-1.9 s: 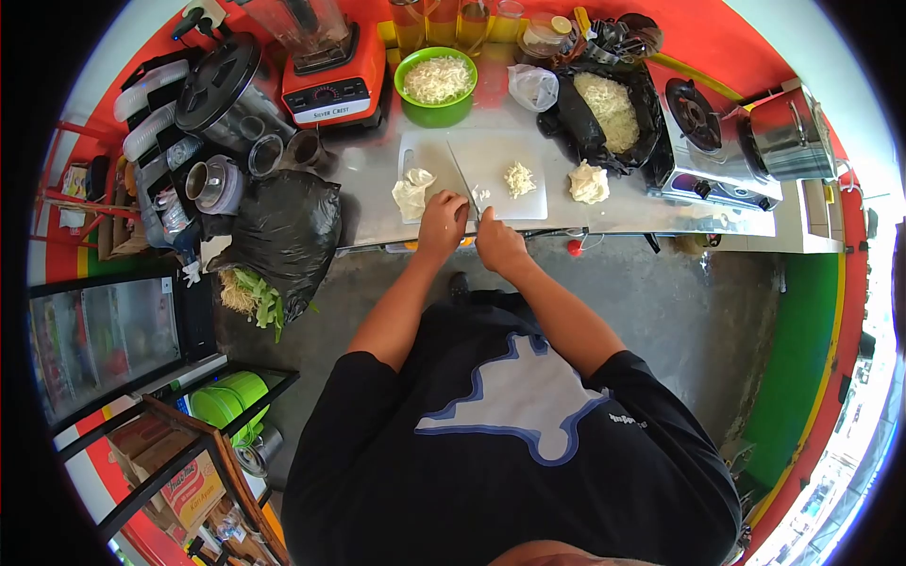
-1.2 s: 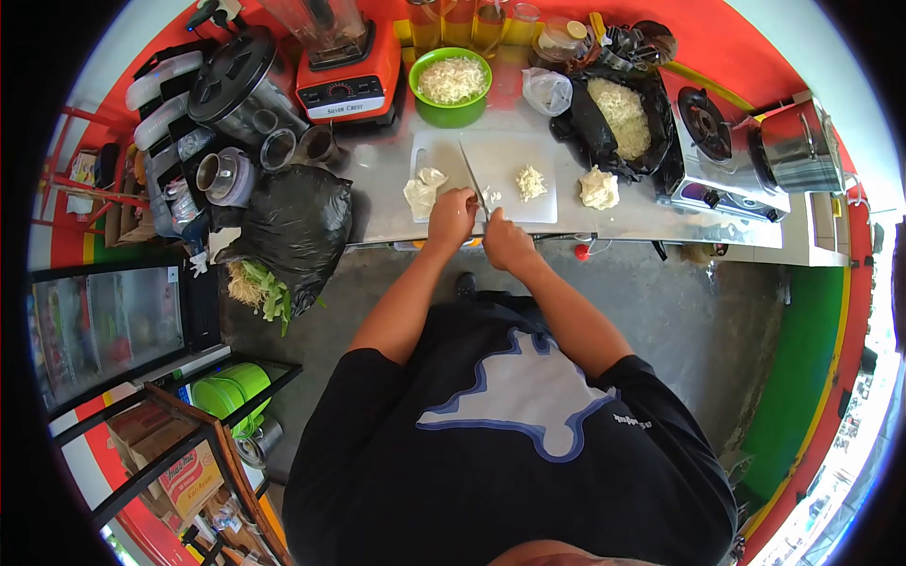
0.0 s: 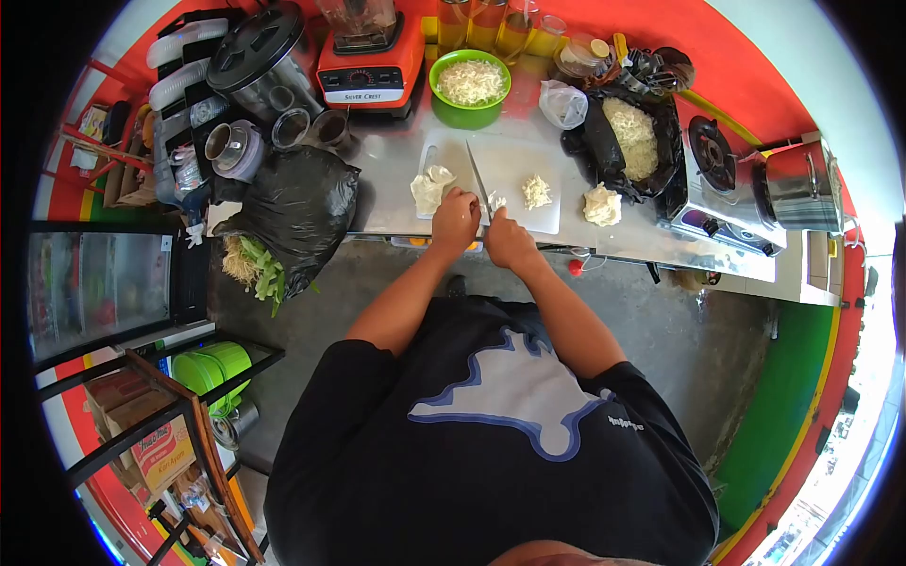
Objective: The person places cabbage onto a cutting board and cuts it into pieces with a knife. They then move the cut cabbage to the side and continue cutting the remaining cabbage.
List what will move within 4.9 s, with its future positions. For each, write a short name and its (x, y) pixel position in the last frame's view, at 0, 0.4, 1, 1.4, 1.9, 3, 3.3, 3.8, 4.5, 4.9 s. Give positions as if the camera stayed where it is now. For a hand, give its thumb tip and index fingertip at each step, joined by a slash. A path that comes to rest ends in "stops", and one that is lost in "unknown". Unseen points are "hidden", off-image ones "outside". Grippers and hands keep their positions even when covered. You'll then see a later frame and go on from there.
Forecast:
kitchen knife: (480, 183) (478, 183) (477, 186) (476, 186) (475, 181) (472, 198) (521, 201) (511, 197) (472, 194) (487, 190)
large cabbage leaf piece: (430, 188) (430, 188) (430, 188) (430, 188) (430, 188) (435, 183) (439, 190) (465, 187) (451, 188) (442, 180)
left hand: (478, 204)/(475, 203) (478, 205)/(476, 204) (476, 202)/(475, 202) (476, 202)/(475, 203) (475, 202)/(474, 200) (434, 199)/(431, 174) (439, 210)/(433, 183) (460, 205)/(465, 183) (461, 209)/(466, 196) (447, 194)/(457, 178)
right hand: (493, 230)/(502, 218) (493, 229)/(502, 217) (492, 240)/(499, 226) (489, 238)/(497, 226) (485, 235)/(494, 223) (488, 244)/(501, 231) (529, 249)/(541, 237) (518, 244)/(529, 232) (487, 239)/(494, 228) (497, 239)/(509, 228)

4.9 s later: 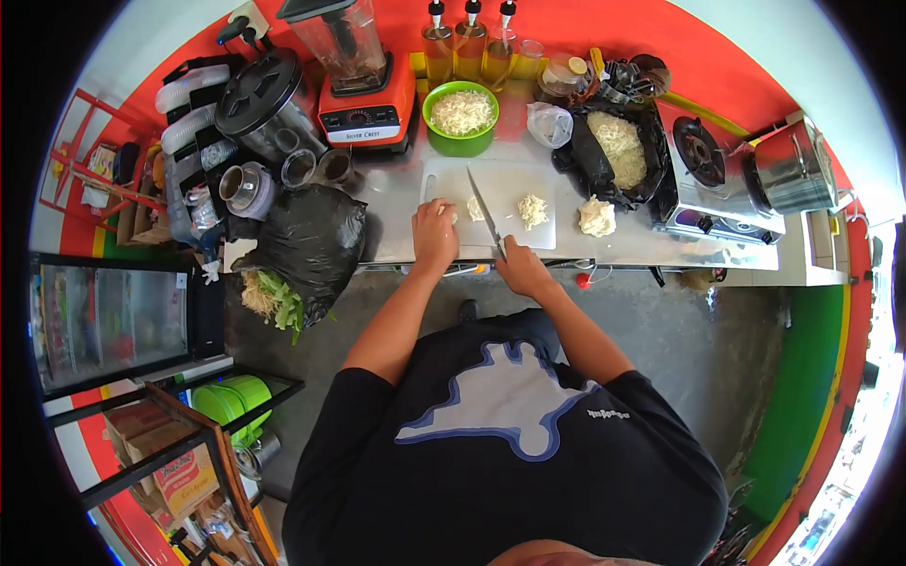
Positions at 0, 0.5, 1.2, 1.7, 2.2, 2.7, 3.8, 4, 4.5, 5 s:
kitchen knife: (486, 214) (499, 221) (479, 205) (484, 206) (518, 226) (507, 223) (498, 209) (498, 216) (495, 207) (494, 206)
small cabbage piece: (474, 208) (483, 210) (484, 208) (471, 210) (501, 222) (495, 229) (492, 224) stops
left hand: (449, 221)/(456, 205) (484, 217)/(484, 215) (480, 214)/(482, 216) (469, 223)/(470, 212) (501, 222)/(505, 218) (495, 236)/(501, 228) (487, 234)/(499, 224) stops
right hand: (499, 258)/(509, 248) (511, 262)/(523, 252) (504, 246)/(507, 234) (505, 252)/(512, 241) (530, 269)/(541, 260) (528, 273)/(531, 264) (517, 253)/(522, 241) (515, 256)/(521, 252) (511, 248)/(517, 242) (511, 249)/(516, 237)

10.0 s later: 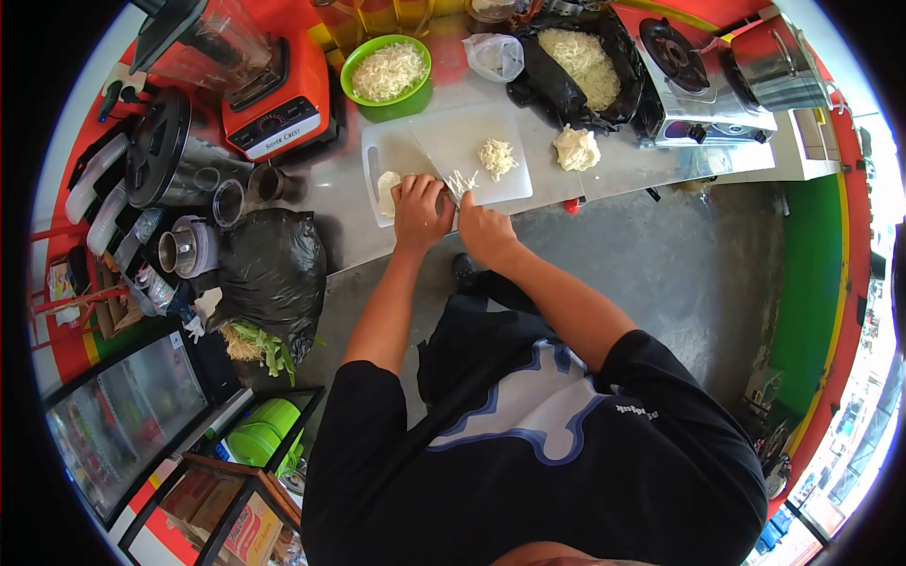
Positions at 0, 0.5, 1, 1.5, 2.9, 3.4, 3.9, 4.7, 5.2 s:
kitchen knife: (437, 170) (439, 172) (432, 166) (430, 162) (479, 164) (481, 161) (458, 163) (455, 169) (458, 172)
left hand: (447, 194)/(444, 186) (444, 192)/(442, 186) (443, 191)/(440, 187) (441, 189)/(440, 185) (451, 208)/(456, 189) (456, 180)/(459, 178) stops
right hand: (471, 222)/(475, 208) (471, 218)/(474, 205) (468, 214)/(471, 199) (464, 211)/(472, 198) (514, 208)/(519, 193) (507, 207)/(515, 193) (492, 212)/(498, 199) (486, 223)/(488, 197) (485, 228)/(490, 203)

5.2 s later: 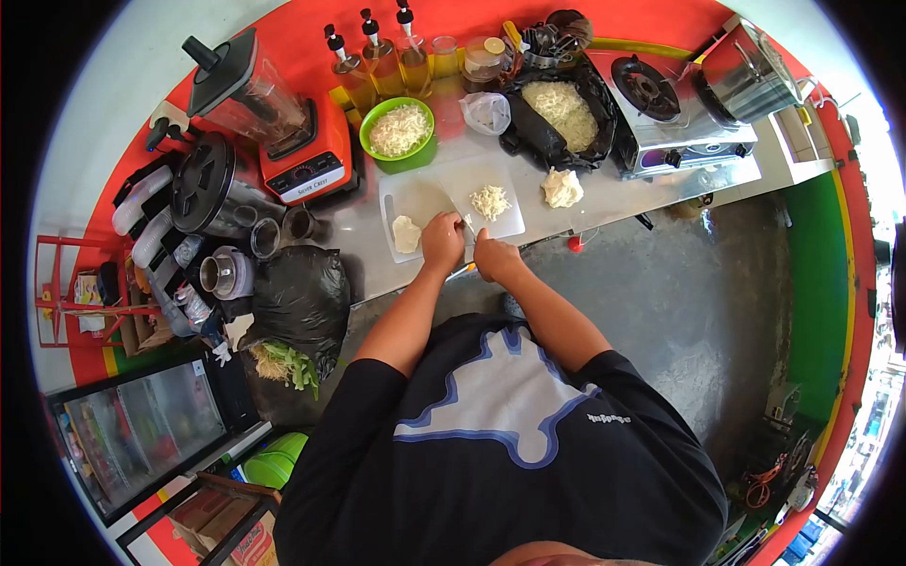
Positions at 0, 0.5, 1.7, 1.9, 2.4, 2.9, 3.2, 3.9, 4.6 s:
right hand: (485, 262)/(489, 240) (482, 265)/(485, 239) (478, 254)/(480, 236) (477, 253)/(480, 234) (477, 258)/(479, 239) (479, 247)/(484, 235) (480, 238)/(489, 229) (480, 251)/(480, 233) (475, 256)/(478, 236)

